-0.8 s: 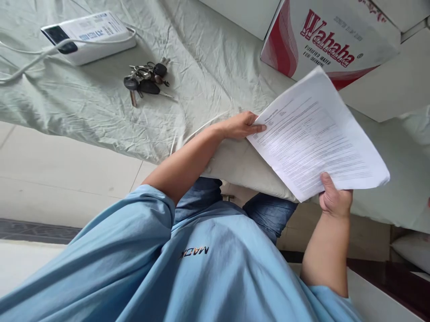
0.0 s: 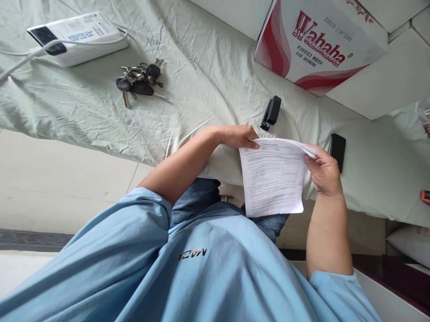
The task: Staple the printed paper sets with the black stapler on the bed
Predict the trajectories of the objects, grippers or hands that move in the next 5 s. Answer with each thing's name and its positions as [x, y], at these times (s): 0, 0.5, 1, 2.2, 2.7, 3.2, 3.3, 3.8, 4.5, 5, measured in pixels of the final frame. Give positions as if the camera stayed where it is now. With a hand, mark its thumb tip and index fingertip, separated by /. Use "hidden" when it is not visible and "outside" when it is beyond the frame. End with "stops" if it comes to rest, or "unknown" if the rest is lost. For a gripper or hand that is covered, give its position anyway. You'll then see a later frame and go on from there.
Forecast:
stack of printed white papers: [273, 175] [276, 178] [272, 171] [280, 165] [272, 157] stops
left hand: [257, 150]/[246, 150] [252, 132]/[259, 127] [256, 120]/[259, 119] [265, 103]/[264, 117] [273, 120]/[262, 120] [267, 98]/[257, 117] [269, 102]/[255, 118] [271, 109]/[255, 122] [273, 114]/[258, 123] [274, 117]/[262, 122]
right hand: [301, 155]/[300, 149] [296, 146]/[297, 151] unknown

